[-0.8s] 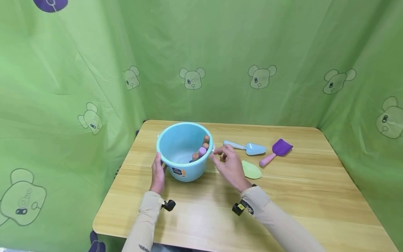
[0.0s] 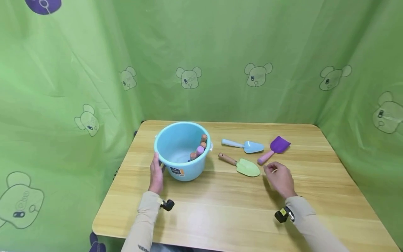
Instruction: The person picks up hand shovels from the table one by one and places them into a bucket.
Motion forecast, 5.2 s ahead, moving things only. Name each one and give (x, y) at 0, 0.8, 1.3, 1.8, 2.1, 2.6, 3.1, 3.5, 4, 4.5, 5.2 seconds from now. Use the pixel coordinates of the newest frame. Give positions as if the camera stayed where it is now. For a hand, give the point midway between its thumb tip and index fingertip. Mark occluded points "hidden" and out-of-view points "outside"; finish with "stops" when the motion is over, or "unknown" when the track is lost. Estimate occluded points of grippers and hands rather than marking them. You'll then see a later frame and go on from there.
purple shovel with pink handle: (275, 150) (275, 150) (275, 150) (276, 149) (277, 149) (280, 150) (284, 150) (289, 153) (293, 156) (294, 158) (293, 154)
right hand: (273, 166) (273, 166) (271, 164) (274, 166) (278, 166) (291, 163) (305, 160) (311, 161) (318, 163) (322, 164) (324, 159)

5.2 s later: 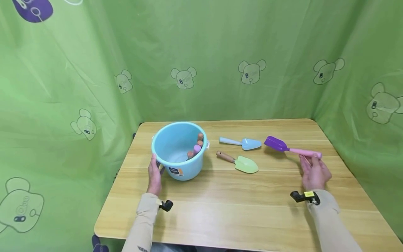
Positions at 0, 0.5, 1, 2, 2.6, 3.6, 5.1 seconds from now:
purple shovel with pink handle: (290, 149) (284, 144) (278, 141) (266, 133) (258, 132) (239, 134) (202, 142)
right hand: (320, 152) (317, 146) (310, 141) (299, 132) (291, 129) (274, 128) (232, 132)

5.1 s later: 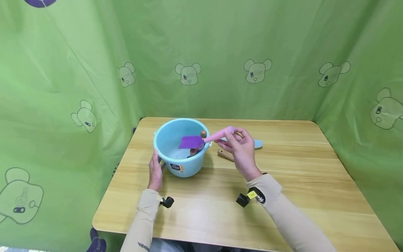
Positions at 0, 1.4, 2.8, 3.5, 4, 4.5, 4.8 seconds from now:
purple shovel with pink handle: (205, 140) (189, 148) (190, 153) stops
green shovel with wooden handle: (229, 157) (229, 157) (229, 157) (244, 164) (243, 162) (238, 162) (240, 169)
right hand: (237, 131) (208, 141) (210, 154) (233, 151) (233, 151) (237, 151) (245, 149)

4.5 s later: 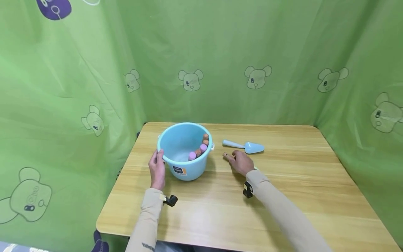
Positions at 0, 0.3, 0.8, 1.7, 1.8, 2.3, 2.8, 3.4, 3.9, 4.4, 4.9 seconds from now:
green shovel with wooden handle: (239, 163) (241, 171) (253, 172) (265, 178) (265, 178) (267, 178) (271, 170) (271, 165) (272, 162) (273, 159) (272, 156)
right hand: (239, 155) (247, 153) (261, 158) (284, 167) (285, 168) (293, 172) (299, 171) (300, 167) (301, 165) (301, 161) (300, 158)

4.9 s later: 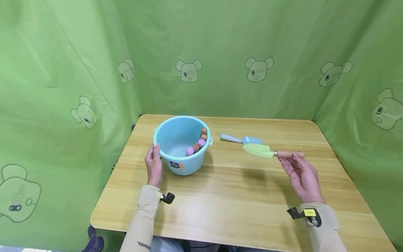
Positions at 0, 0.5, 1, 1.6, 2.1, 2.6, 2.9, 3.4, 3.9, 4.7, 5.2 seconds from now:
green shovel with wooden handle: (271, 153) (270, 152) (270, 151) (272, 150) (271, 146) (264, 138) (257, 133) (244, 130) (237, 129) (221, 129) (211, 132)
right hand: (300, 156) (299, 155) (300, 155) (303, 154) (302, 149) (297, 142) (290, 136) (276, 131) (267, 129) (250, 126) (238, 127)

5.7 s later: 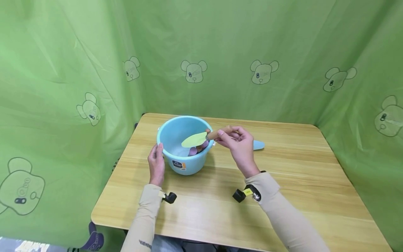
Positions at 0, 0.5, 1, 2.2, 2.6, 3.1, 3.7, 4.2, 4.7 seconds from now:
green shovel with wooden handle: (205, 137) (198, 143) (194, 146) (189, 151) stops
right hand: (231, 131) (221, 135) (210, 141) (198, 152) (199, 154) (216, 156) (239, 162) (241, 157) (238, 150)

